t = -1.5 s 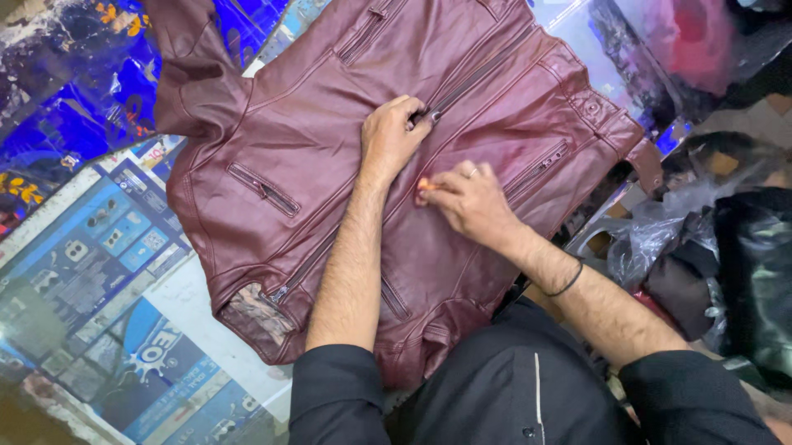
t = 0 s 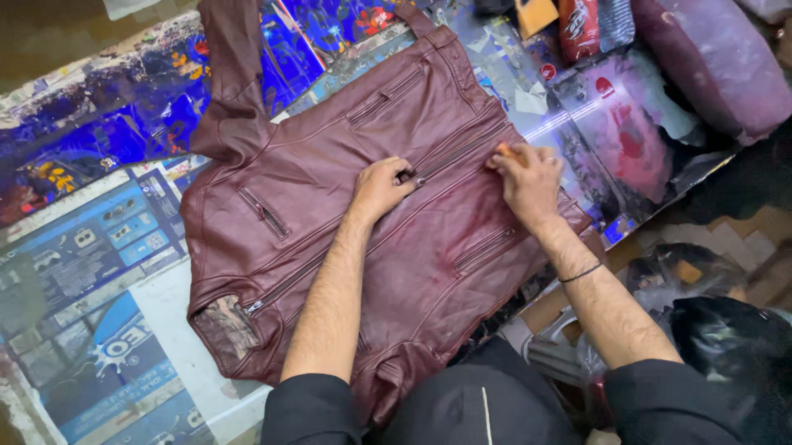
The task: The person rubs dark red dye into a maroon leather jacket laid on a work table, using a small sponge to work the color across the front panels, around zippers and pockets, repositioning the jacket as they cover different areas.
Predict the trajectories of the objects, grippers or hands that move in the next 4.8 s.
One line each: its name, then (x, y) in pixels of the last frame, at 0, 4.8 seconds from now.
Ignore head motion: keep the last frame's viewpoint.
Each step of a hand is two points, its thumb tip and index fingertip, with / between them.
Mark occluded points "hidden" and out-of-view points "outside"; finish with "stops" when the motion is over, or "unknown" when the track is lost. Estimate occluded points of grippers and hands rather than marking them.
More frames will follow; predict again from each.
small orange sponge stained with red dye: (504, 152) (572, 153)
right hand: (489, 155)/(481, 145) (568, 158)/(576, 138)

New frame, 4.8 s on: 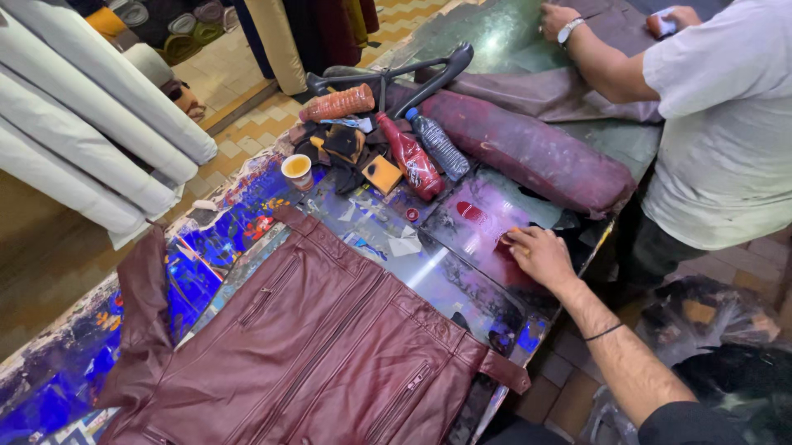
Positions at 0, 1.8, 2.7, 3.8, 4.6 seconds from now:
small orange sponge stained with red dye: (509, 240) (417, 400) (486, 304) (439, 380) (437, 338)
right hand: (507, 245)/(506, 226) (424, 402)/(413, 368) (499, 293)/(472, 273) (451, 396)/(441, 382) (438, 362)/(426, 355)

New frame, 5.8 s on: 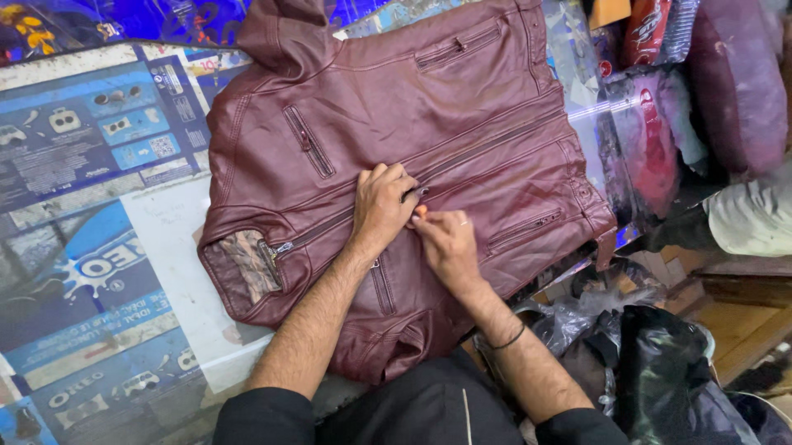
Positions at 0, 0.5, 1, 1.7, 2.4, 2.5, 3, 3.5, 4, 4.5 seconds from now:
small orange sponge stained with red dye: (420, 214) (485, 183) (467, 234) (482, 252) (485, 238) (487, 238) (430, 283) (426, 280) (431, 260) (406, 283)
left hand: (419, 193)/(417, 186) (419, 194)/(418, 186) (419, 192)/(416, 184) (416, 190)/(415, 181) (401, 304)/(383, 244) (401, 304)/(384, 244) (398, 318)/(380, 249) (395, 310)/(378, 253) (392, 318)/(376, 251) (385, 321)/(365, 256)
right hand: (435, 214)/(431, 205) (477, 203)/(466, 197) (477, 250)/(460, 246) (480, 274)/(470, 264) (498, 250)/(492, 241) (492, 253)/(484, 245) (453, 287)/(443, 285) (443, 283)/(432, 283) (437, 290)/(419, 283) (421, 296)/(409, 291)

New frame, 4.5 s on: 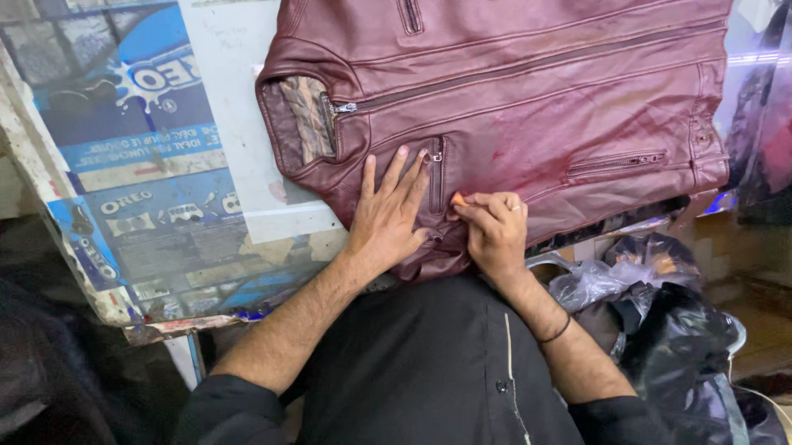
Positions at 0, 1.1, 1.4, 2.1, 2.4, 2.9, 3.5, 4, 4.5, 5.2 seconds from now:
small orange sponge stained with red dye: (458, 201) (492, 200) (500, 200) (446, 184) (449, 196) (512, 144) (528, 182) (486, 125) (635, 112) (693, 85)
left hand: (425, 235)/(425, 161) (436, 245)/(428, 169) (429, 233)/(428, 172) (421, 235)/(413, 162) (417, 236)/(410, 164) (404, 241)/(396, 175) (383, 232)/(377, 161) (347, 227)/(337, 161) (273, 209)/(231, 179) (235, 209)/(210, 195)
right hand: (470, 219)/(460, 210) (499, 221)/(483, 209) (506, 217)/(496, 209) (468, 191)/(456, 188) (478, 200)/(467, 196) (492, 172)/(486, 167) (495, 210)/(490, 196) (485, 153)/(478, 140) (613, 140)/(630, 120) (687, 88)/(692, 76)

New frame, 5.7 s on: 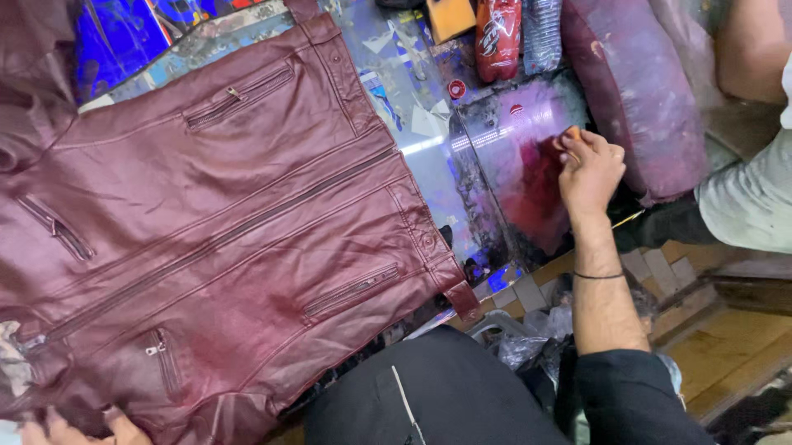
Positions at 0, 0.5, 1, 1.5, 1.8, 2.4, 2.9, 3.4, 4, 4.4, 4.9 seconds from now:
small orange sponge stained with red dye: (570, 137) (527, 154) (423, 241) (466, 234) (378, 272) (359, 251) (345, 306) (339, 313) (382, 272) (348, 270) (316, 268)
maroon leather jacket: (217, 247) (203, 257) (225, 246) (310, 199) (329, 200) (349, 211) (348, 212) (340, 215) (308, 233) (307, 234) (328, 236)
left hand: (109, 397)/(40, 404) (119, 365)/(52, 389) (170, 367)/(120, 371) (270, 293)/(266, 281) (305, 295)/(297, 290) (326, 308)/(323, 307) (321, 305)/(322, 303) (312, 304)/(313, 305) (291, 315)/(293, 316) (291, 320)/(292, 320) (310, 326)/(305, 322)
right hand: (559, 159)/(554, 150) (530, 163)/(532, 147) (442, 246)/(431, 222) (481, 241)/(476, 217) (381, 291)/(385, 270) (359, 273)/(344, 266) (360, 320)/(334, 319) (363, 312)/(343, 305) (385, 294)/(371, 286) (345, 287)/(338, 275) (333, 274)/(323, 264)

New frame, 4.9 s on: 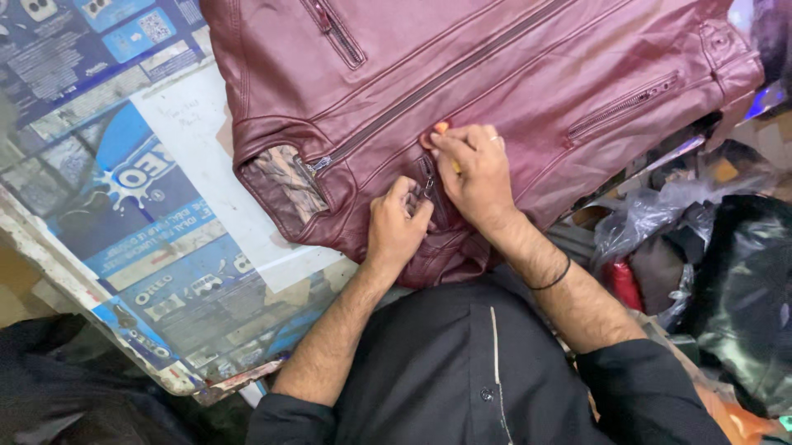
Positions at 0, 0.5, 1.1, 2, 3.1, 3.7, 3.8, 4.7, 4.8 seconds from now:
small orange sponge stained with red dye: (442, 132) (491, 101) (487, 106) (513, 83) (478, 95) (432, 136) (450, 120) (407, 152) (392, 167)
maroon leather jacket: (458, 93) (467, 82) (461, 77) (465, 63) (489, 46) (472, 52) (473, 51) (479, 54) (482, 57)
left hand: (429, 199)/(422, 195) (437, 199)/(428, 192) (443, 193)/(434, 189) (450, 188)/(439, 181) (478, 177)/(473, 171) (398, 171)/(344, 142) (395, 163)/(332, 128) (370, 151)/(342, 126) (371, 151)/(345, 125)
right hand: (460, 139)/(453, 126) (479, 126)/(475, 113) (504, 111)/(500, 99) (513, 102)/(506, 87) (461, 121)/(457, 111) (451, 134)/(447, 124) (449, 137)/(444, 126) (416, 160)/(409, 150) (410, 167)/(401, 159)

